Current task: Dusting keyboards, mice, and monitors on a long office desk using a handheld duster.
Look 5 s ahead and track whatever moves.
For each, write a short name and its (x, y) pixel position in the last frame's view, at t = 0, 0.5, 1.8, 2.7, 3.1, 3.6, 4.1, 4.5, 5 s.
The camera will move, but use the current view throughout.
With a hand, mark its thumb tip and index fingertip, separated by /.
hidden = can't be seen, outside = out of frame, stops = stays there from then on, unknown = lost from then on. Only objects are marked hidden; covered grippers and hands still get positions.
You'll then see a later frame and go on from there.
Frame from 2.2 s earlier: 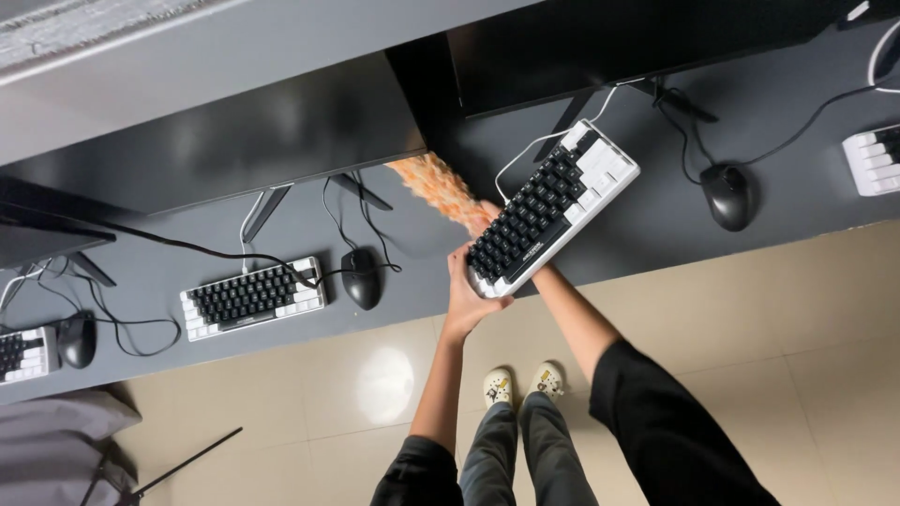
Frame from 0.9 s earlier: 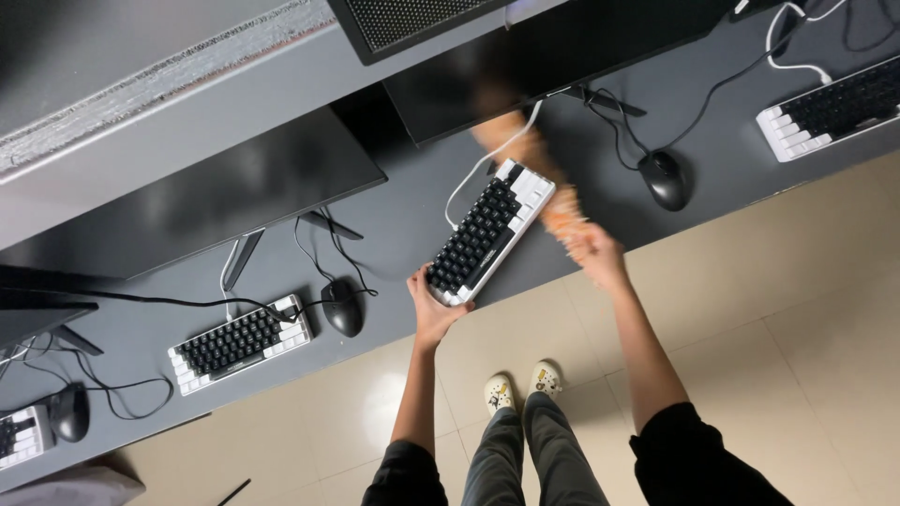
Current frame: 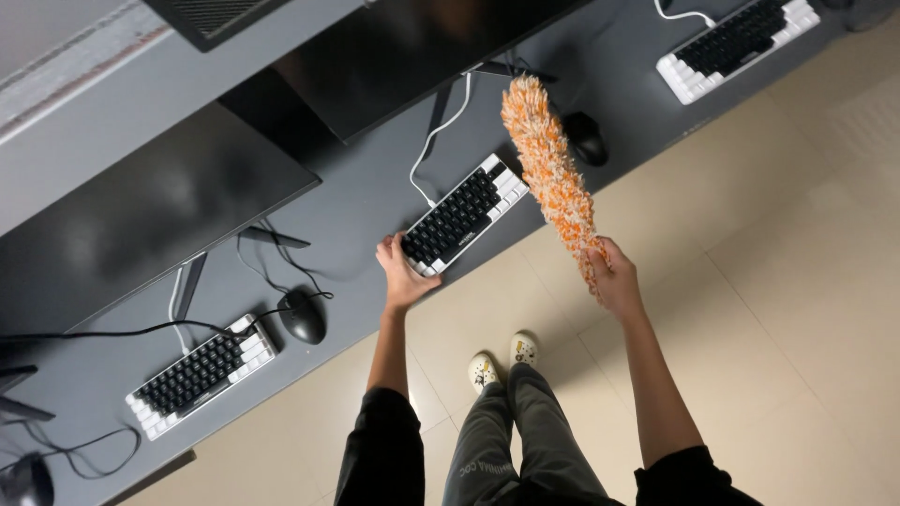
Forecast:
orange and white fluffy duster: (554, 176) (552, 229) (663, 179) (589, 154) (576, 152) (586, 135) (548, 109) (598, 99) (640, 92)
black wired mouse: (585, 139) (585, 139) (594, 127) (532, 152) (544, 138) (523, 135) (530, 136) (543, 151) (571, 148)
left hand: (437, 274)/(402, 232) (428, 259)/(406, 209) (627, 138)/(577, 118) (558, 150)/(526, 148) (571, 141)/(534, 124) (550, 134)/(512, 127) (561, 139)/(526, 129) (573, 148)/(533, 150) (603, 143)/(560, 147)
right hand: (592, 250)/(587, 244) (587, 298)/(582, 293) (713, 242)/(704, 235) (656, 203)/(651, 196) (630, 189)/(625, 183) (643, 181)/(635, 174) (583, 145)/(579, 146) (637, 151)/(634, 148) (673, 149)/(669, 141)

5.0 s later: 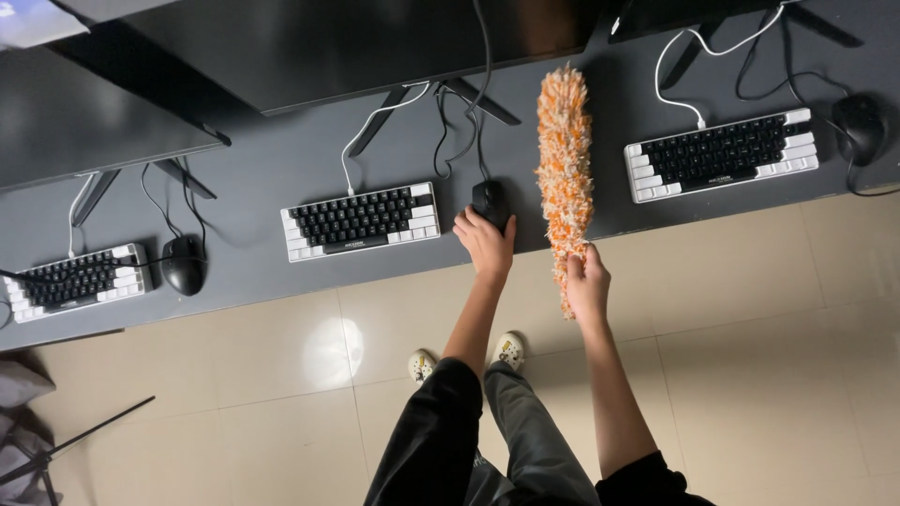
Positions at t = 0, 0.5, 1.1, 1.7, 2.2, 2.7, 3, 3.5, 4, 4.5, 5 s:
orange and white fluffy duster: (565, 180) (542, 186) (484, 139) (462, 102) (596, 85) (519, 146) (566, 183) (636, 217) (860, 185) (845, 189) (863, 212)
left hand: (513, 216)/(468, 204) (493, 154)/(469, 137) (449, 164)/(437, 152) (452, 162)/(435, 144) (475, 163)/(451, 138) (513, 203)/(508, 177) (500, 243)/(502, 219) (557, 252)/(563, 230) (663, 204)/(653, 158) (694, 201)/(684, 123) (717, 212)/(692, 149)
right hand: (573, 254)/(576, 243) (560, 254)/(562, 246) (516, 178)/(517, 170) (477, 123)/(481, 113) (584, 119)/(587, 107) (564, 228)/(558, 222) (577, 273)/(576, 270) (640, 316)/(644, 301) (832, 280)/(832, 277) (838, 295)/(838, 284) (846, 314)/(842, 306)

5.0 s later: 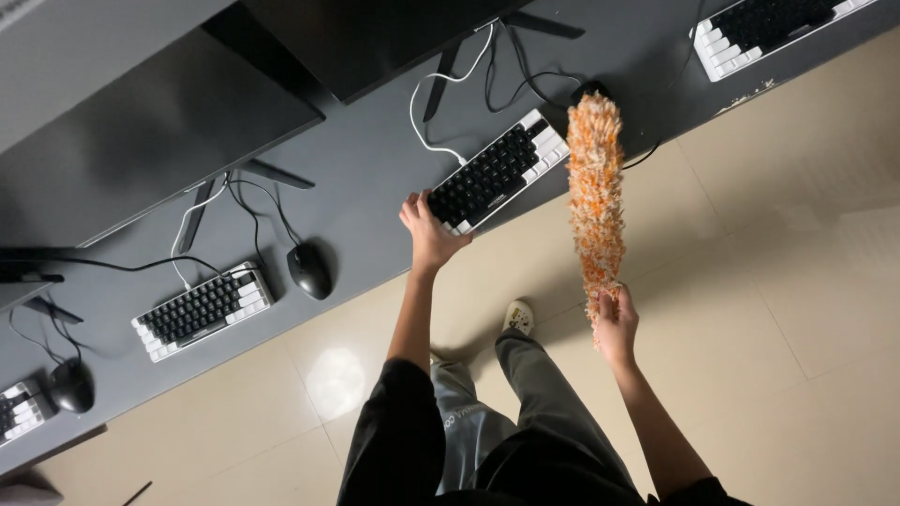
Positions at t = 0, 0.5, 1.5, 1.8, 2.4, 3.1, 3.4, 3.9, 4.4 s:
orange and white fluffy duster: (596, 200) (455, 260) (370, 155) (451, 84) (443, 112) (544, 121) (571, 163) (587, 185) (618, 158)
black and white keyboard: (495, 174) (468, 163) (457, 161) (447, 168) (432, 188) (454, 195) (466, 191) (474, 181) (469, 178)
left hand: (470, 235)/(424, 190) (448, 243)/(382, 208) (435, 242)/(373, 212) (430, 248)/(371, 217) (419, 255)/(368, 225) (427, 255)/(383, 212) (433, 244)/(393, 195) (441, 233)/(403, 184) (521, 195)/(495, 159)
right hand: (603, 294)/(601, 287) (508, 290)/(504, 277) (449, 172)/(451, 169) (472, 126)/(470, 115) (503, 182)/(506, 172) (571, 202)/(574, 198) (588, 247)/(588, 240) (605, 267)/(602, 260) (665, 246)/(663, 235)

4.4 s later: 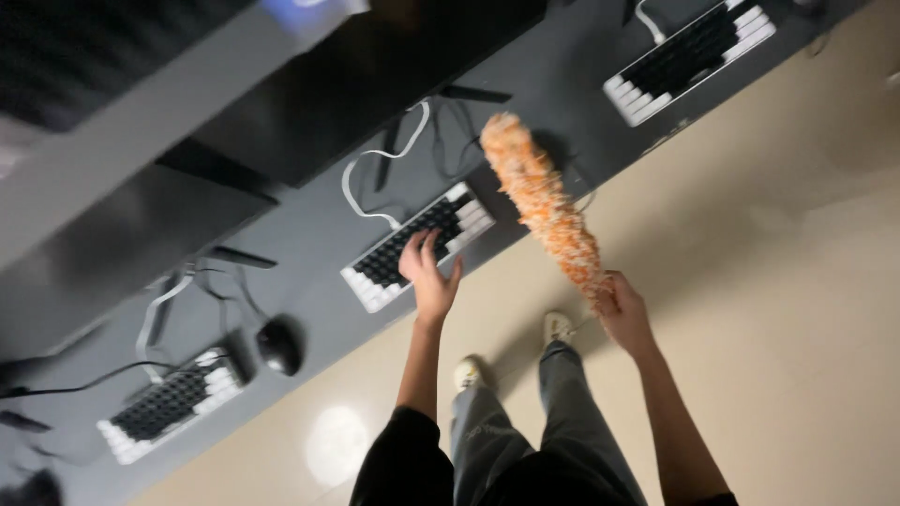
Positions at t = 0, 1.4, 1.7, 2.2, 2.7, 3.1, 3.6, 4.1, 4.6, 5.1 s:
orange and white fluffy duster: (546, 214) (626, 149) (539, 197) (464, 148) (553, 163) (528, 111) (473, 107) (501, 75) (554, 80) (590, 108)
black wired mouse: (551, 149) (520, 159) (486, 197) (485, 211) (492, 193) (510, 175) (509, 173) (508, 172) (517, 170) (518, 168)
left hand: (461, 259)/(429, 230) (557, 161)/(514, 153) (532, 194)/(487, 185) (524, 212)/(480, 205) (525, 192)/(486, 190) (539, 174)/(497, 171) (540, 169)/(493, 170) (542, 187)/(510, 150) (549, 188)/(514, 147) (550, 191)/(514, 149)
right hand: (601, 291)/(598, 280) (680, 205)/(673, 202) (607, 232)/(601, 221) (513, 190)/(513, 178) (612, 215)/(599, 213) (574, 155)/(573, 141) (504, 130)/(504, 123) (517, 81)/(518, 81) (574, 120)/(573, 114) (620, 184)/(626, 173)

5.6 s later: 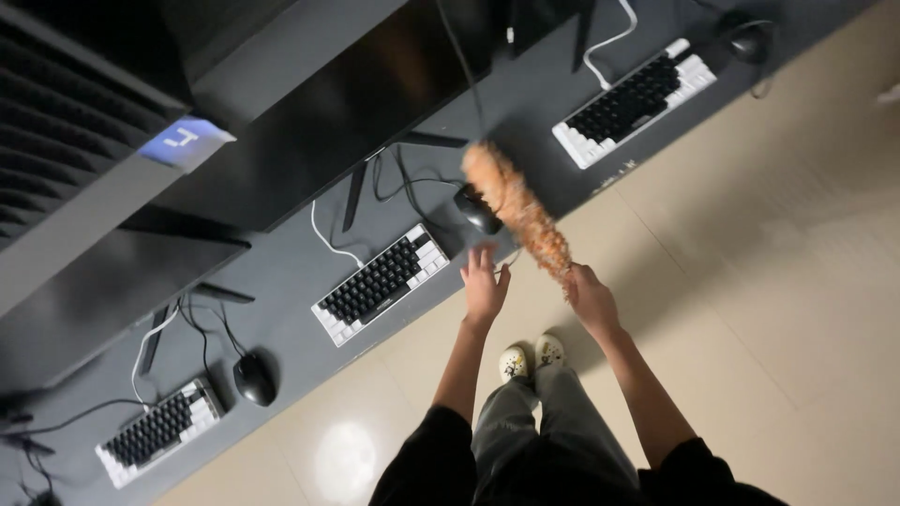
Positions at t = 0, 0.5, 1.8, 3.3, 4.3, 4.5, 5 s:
orange and white fluffy duster: (520, 215) (602, 189) (761, 93) (603, 36) (583, 48) (596, 35) (647, 42)
black and white keyboard: (634, 103) (634, 103) (626, 105) (641, 71) (619, 91) (615, 102) (612, 110)
left hand: (506, 266)/(494, 242) (570, 251)/(572, 241) (619, 151)/(585, 94) (640, 131)/(584, 97) (624, 148)/(568, 122) (621, 155)/(567, 131) (615, 163)/(563, 135)
right hand: (569, 277)/(570, 265) (640, 265)/(644, 251) (785, 177)/(785, 171) (626, 127)/(624, 121) (630, 81)/(627, 90) (640, 96)/(642, 98) (701, 96)/(700, 84)

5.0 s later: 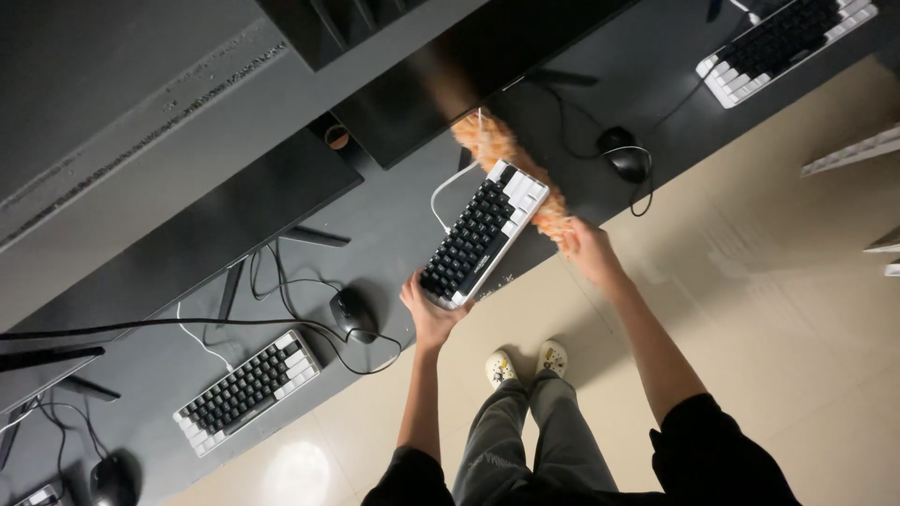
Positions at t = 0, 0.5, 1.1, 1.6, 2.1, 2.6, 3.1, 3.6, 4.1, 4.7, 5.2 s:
orange and white fluffy duster: (517, 169) (586, 208) (628, 226) (685, 217) (678, 217) (763, 209) (708, 196) (711, 156) (732, 171) (690, 136) (583, 160)
black and white keyboard: (482, 235) (496, 237) (510, 218) (509, 217) (507, 221) (507, 221) (502, 220) stops
black wired mouse: (623, 155) (623, 155) (623, 155) (623, 155) (623, 155) (639, 158) (641, 148) (641, 148) (631, 144) (610, 151) (613, 170)
left hand: (471, 303)/(421, 269) (479, 296)/(435, 256) (484, 275)/(445, 229) (485, 276)/(449, 224) (560, 235)/(517, 206) (678, 172)/(633, 147) (569, 203)/(545, 152) (671, 170)/(614, 136) (652, 160)/(607, 136) (632, 174)/(590, 150) (638, 197)/(588, 161)
right hand: (568, 230)/(569, 216) (618, 285)/(612, 273) (692, 310)/(684, 294) (777, 271)/(761, 258) (791, 263)/(772, 255) (870, 266)/(843, 249) (787, 256)/(760, 247) (760, 221)/(741, 209) (788, 225)/(776, 225) (713, 201)/(708, 190) (641, 195)/(637, 183)

